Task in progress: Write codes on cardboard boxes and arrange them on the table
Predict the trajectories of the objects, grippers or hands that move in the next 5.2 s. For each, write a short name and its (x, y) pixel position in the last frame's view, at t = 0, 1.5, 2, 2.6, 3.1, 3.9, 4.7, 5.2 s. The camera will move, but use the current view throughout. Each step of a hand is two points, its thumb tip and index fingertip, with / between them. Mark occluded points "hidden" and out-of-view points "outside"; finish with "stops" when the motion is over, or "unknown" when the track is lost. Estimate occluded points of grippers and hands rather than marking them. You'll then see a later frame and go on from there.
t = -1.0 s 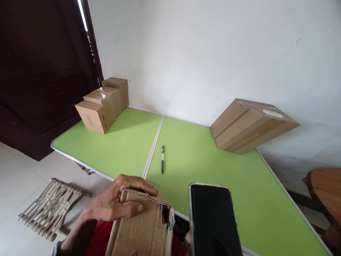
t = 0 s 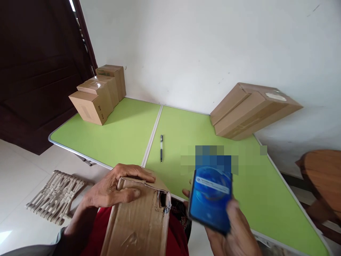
cardboard box with torn corner: (139, 219) hidden hidden (300, 165) (274, 157) (264, 131) (251, 136) (251, 136)
smartphone: (211, 192) (179, 166) stops

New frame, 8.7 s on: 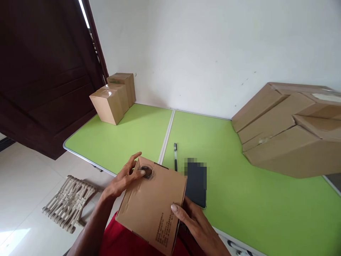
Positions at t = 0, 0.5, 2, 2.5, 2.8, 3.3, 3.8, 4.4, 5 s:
smartphone: (196, 184) (196, 184) (196, 184) (196, 184) (196, 184) (196, 184) (196, 184) (199, 185) (221, 201)
black and white pen: (176, 156) (176, 156) (186, 192) (174, 194) (175, 193) (179, 154) (173, 151) (171, 154) (171, 154)
flat cardboard box with white label and round hole: (153, 205) (159, 215) (159, 218) (157, 213) (157, 213) (160, 211) (161, 210) (160, 213) (160, 214)
left hand: (144, 169)/(142, 154) (152, 180)/(148, 164) (153, 197)/(149, 161) (152, 195)/(150, 163) (153, 195)/(150, 163) (152, 195)/(150, 164) (150, 193)/(149, 163) stops
right hand: (175, 199)/(168, 189) (165, 179)/(171, 170) (175, 180)/(170, 178) (160, 187)/(156, 180) (163, 188)/(160, 190) (169, 150)/(166, 157) (168, 153)/(171, 154) (189, 191)/(201, 191) (212, 189)/(208, 186)

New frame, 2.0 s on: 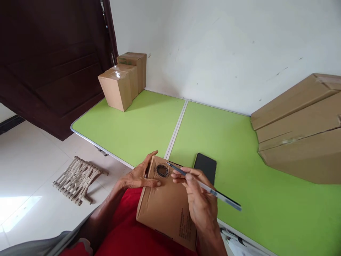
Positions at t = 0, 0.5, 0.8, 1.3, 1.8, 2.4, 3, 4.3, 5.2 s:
smartphone: (205, 169) (205, 169) (205, 169) (205, 169) (205, 169) (214, 176) (248, 193) (196, 208) (224, 172)
black and white pen: (204, 186) (188, 187) (190, 186) (201, 146) (183, 142) (181, 145) stops
flat cardboard box with white label and round hole: (166, 205) (164, 201) (165, 201) (168, 200) (170, 199) (169, 202) (170, 203) (162, 207) (180, 208)
left hand: (161, 185)/(157, 151) (160, 184)/(158, 152) (160, 183)/(158, 153) (159, 183)/(158, 153) (159, 182)/(157, 153) (157, 180)/(156, 152) (159, 180)/(157, 153) (168, 189)/(167, 155) (168, 185)/(166, 154)
right hand: (187, 172)/(182, 170) (169, 176)/(165, 170) (173, 178)/(169, 179) (184, 141)/(178, 148) (176, 144)/(179, 146) (195, 182)/(207, 184) (224, 184)/(218, 180) (209, 198)/(174, 192) (223, 170)/(224, 179)

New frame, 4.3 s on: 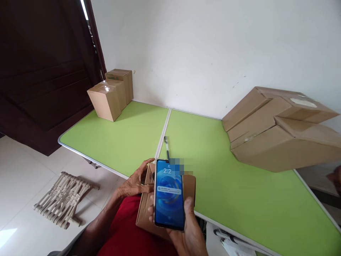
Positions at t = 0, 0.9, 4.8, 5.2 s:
smartphone: (169, 194) (200, 168) stops
flat cardboard box with white label and round hole: (150, 208) (167, 206) (245, 162) (245, 162)
taped cardboard box with small corner hole: (106, 102) (106, 102) (124, 136) (136, 174)
left hand: (156, 191)/(155, 159) (157, 188)/(154, 159) (104, 140)/(115, 145) (111, 162)/(128, 154)
right hand: (191, 193)/(162, 193) (204, 168)/(206, 178) (138, 148)/(140, 140) unknown

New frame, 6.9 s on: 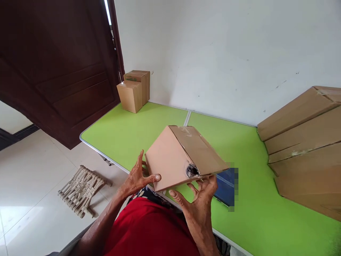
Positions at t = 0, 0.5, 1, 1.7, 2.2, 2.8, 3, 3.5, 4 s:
black and white pen: (186, 150) (186, 150) (186, 150) (186, 150) (186, 150) (195, 154) (247, 183) (244, 207) (246, 200)
taped cardboard box with small corner hole: (181, 160) (169, 192) (171, 218) (176, 223) (170, 225) (167, 216) (167, 218) stops
left hand: (161, 175)/(145, 151) (143, 153)/(150, 159) (181, 173)/(179, 172) (199, 182)/(188, 182) (187, 179)/(181, 182) (181, 196)/(183, 172) (183, 199)/(184, 173) (185, 199)/(186, 172) (185, 199)/(182, 171)
right hand: (170, 184)/(203, 166) (189, 178)/(184, 165) (205, 200)/(194, 186) (209, 190)/(206, 198) (200, 178)/(200, 193) (191, 158)/(195, 165) (221, 171)/(215, 174) (205, 185)/(200, 182) (211, 185)/(205, 187)

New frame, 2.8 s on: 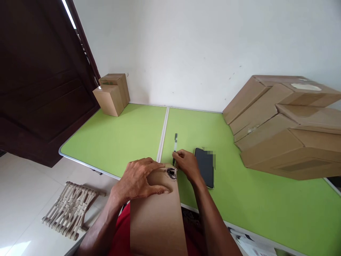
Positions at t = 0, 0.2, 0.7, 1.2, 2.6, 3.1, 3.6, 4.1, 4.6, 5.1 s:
smartphone: (205, 168) (205, 168) (205, 168) (205, 168) (198, 164) (209, 182) (181, 196) (180, 197) (206, 172) (192, 162)
black and white pen: (175, 148) (213, 166) (213, 187) (212, 181) (177, 156) stops
taped cardboard box with small corner hole: (157, 213) (157, 215) (158, 217) (158, 216) (156, 216) (158, 217) (149, 219) (149, 219) (156, 215) (157, 215)
left hand: (167, 190)/(166, 167) (169, 193)/(167, 168) (170, 193)/(168, 167) (170, 192)/(166, 167) (167, 187)/(165, 165) (169, 188)/(163, 166) (161, 181)/(160, 171) (165, 183)/(162, 169) (168, 188)/(163, 166) (168, 187)/(162, 165)
right hand: (173, 152)/(177, 158) (195, 160)/(192, 163) (183, 175)/(180, 174) (189, 174)/(185, 177) (191, 169)/(201, 170) (211, 193)/(199, 179) (201, 197)/(174, 188) (200, 198)/(172, 191) (218, 171)/(203, 170) (199, 161)/(197, 169)

